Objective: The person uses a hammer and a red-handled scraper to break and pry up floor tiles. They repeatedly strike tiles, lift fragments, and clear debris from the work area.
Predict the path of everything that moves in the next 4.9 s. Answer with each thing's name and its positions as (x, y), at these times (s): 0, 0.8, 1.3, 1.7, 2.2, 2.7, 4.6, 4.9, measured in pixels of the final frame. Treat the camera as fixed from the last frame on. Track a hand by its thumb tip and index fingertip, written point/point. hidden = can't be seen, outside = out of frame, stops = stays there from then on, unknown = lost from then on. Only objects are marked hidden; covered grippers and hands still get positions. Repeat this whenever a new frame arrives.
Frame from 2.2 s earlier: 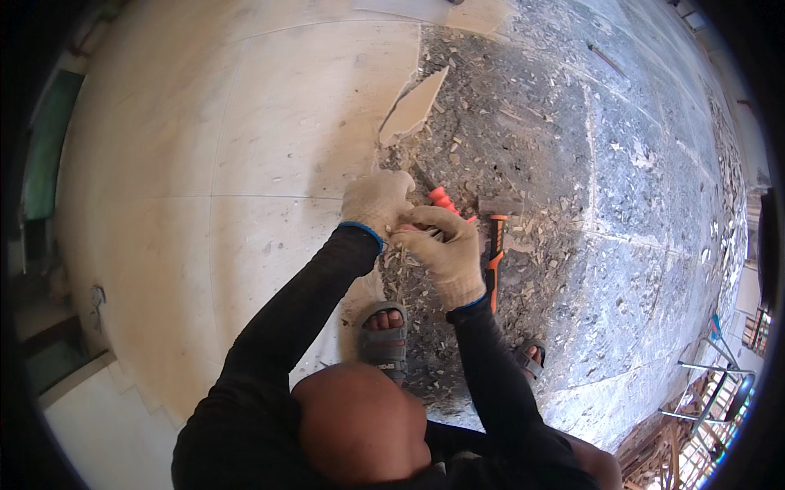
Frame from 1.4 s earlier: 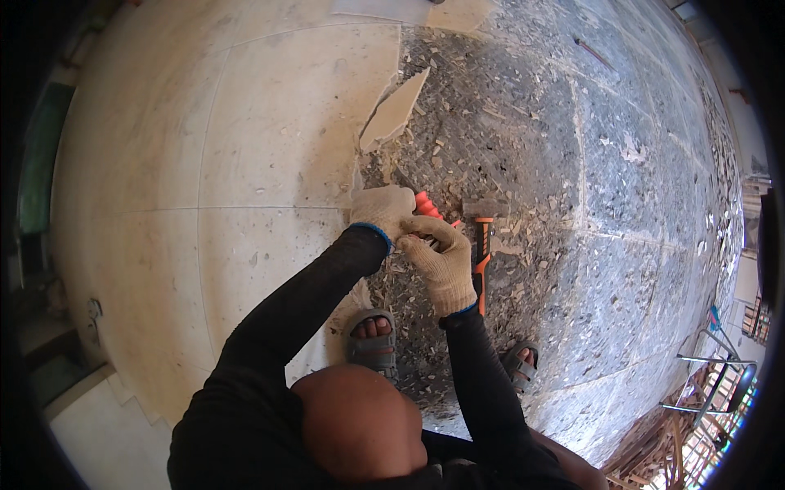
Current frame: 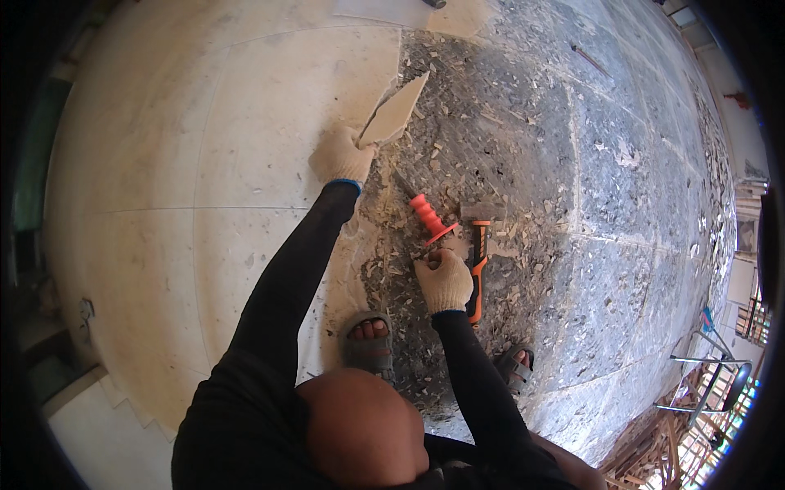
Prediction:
large pointed cream tile shard: (394, 111) (401, 109) (433, 167) (455, 247) hidden hidden hidden hidden
left hand: (373, 148)/(359, 145) (382, 148)/(370, 138) (399, 216)/(408, 203) (356, 196)/(362, 201) (312, 182)/(301, 167) (332, 192)/(319, 169) (288, 183)/(274, 172) (323, 189)/(316, 170)
right hand: (421, 262)/(432, 260) (417, 257)/(411, 262) (465, 217)/(454, 228) (465, 251)/(455, 249) unknown

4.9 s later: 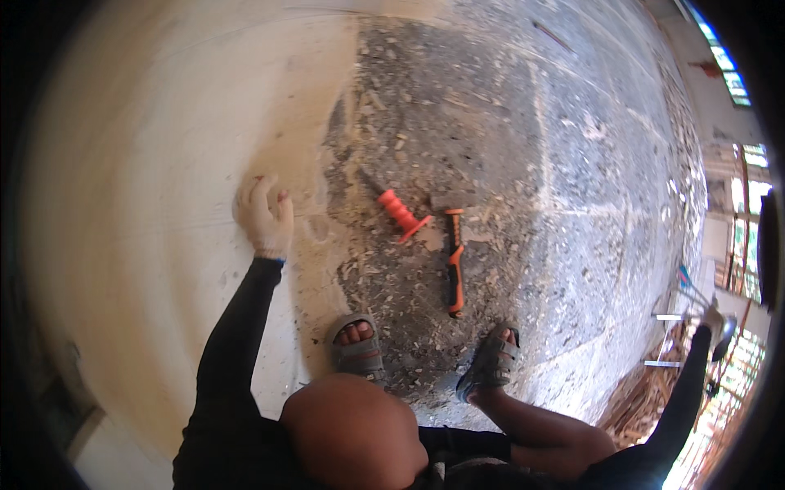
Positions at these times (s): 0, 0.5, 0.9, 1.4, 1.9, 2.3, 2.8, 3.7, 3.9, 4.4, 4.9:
red-handled chisel with round hand guard: (396, 208) (400, 222) (415, 248) (398, 383) (389, 428) (404, 417) (424, 394) (419, 362) (421, 355) (416, 359) (417, 363)
hammer with orange and black handle: (455, 249) (455, 249) (455, 249) (457, 268) (458, 252) (468, 248) (484, 294) (478, 314) (486, 313) (492, 324) (490, 323)
left hand: (286, 194)/(277, 175) (388, 227)/(396, 215) (424, 260)/(426, 245) (395, 388)/(396, 375) (386, 423)/(385, 409) (397, 417)/(404, 400) (428, 388)/(429, 384) (423, 358)/(418, 351) (426, 352)/(418, 347) (417, 358)/(411, 353) (419, 361)/(415, 356)
right hand: (672, 307)/(677, 300) (521, 369)/(528, 355) (497, 346)/(502, 331) (423, 233)/(450, 222) (427, 226)/(455, 210) (426, 228)/(452, 212) (459, 277)/(459, 277) (459, 311)/(458, 299) (466, 308)/(464, 294) (474, 323)/(473, 306) (472, 323)/(471, 306)

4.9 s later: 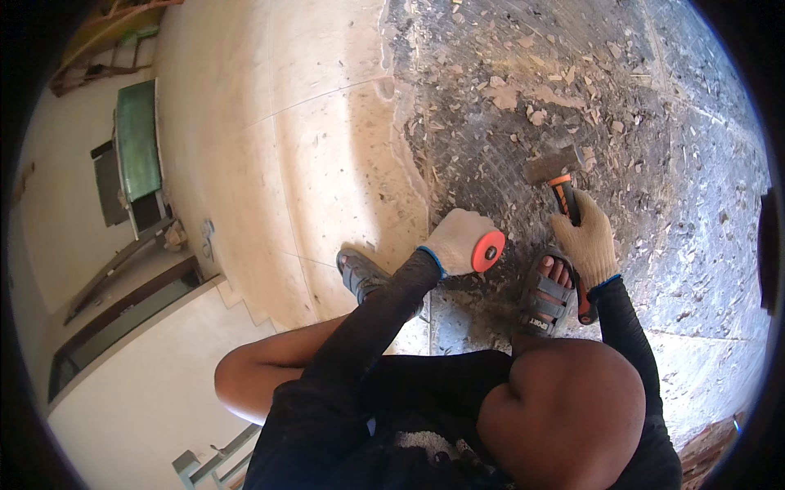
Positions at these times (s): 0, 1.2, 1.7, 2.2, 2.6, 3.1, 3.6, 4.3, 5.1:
red-handled chisel with round hand guard: (480, 249) (455, 194) (456, 198) (455, 199) (459, 202) (467, 209) (467, 209) (467, 209) (481, 204)
hammer with orange and black handle: (570, 218) (572, 190) (576, 216) (537, 232) (530, 227) (591, 218) (583, 214) (588, 187) (567, 203)
left hand: (490, 252)/(487, 244) (466, 217)/(470, 185) (467, 214)/(468, 187) (467, 220)/(469, 193) (469, 225)/(474, 197) (329, 304)/(331, 277) (339, 269)/(350, 249) (404, 200)/(396, 161) (478, 222)/(475, 183)
right hand: (555, 218)/(565, 201) (530, 195)/(546, 170) (535, 224)/(551, 205) (526, 231)/(538, 219) (521, 241)/(531, 221) (584, 207)/(581, 206) (598, 225)/(591, 226) (611, 207)/(630, 217) (577, 236)/(593, 233)

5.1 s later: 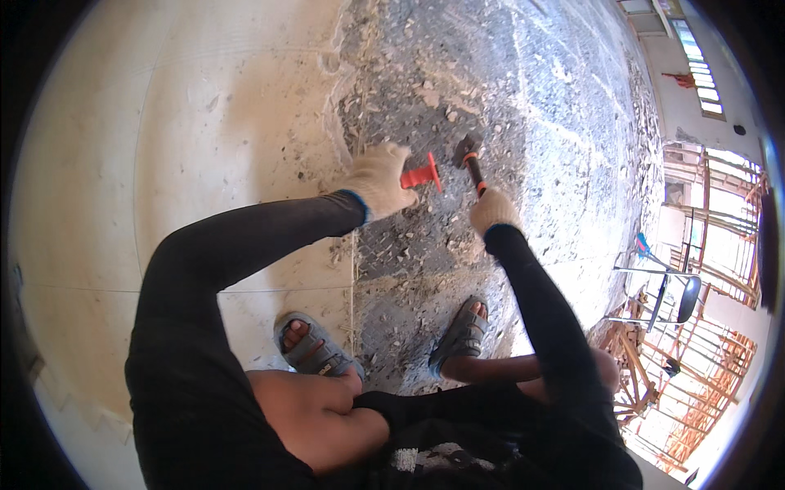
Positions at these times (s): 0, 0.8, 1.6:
hammer with orange and black handle: (476, 175) (587, 247) (518, 237)
left hand: (408, 197)/(402, 163) (428, 198)/(419, 188) (415, 196)/(410, 180)
right hand: (478, 202)/(484, 200) (558, 249)/(550, 244) (499, 236)/(493, 244)

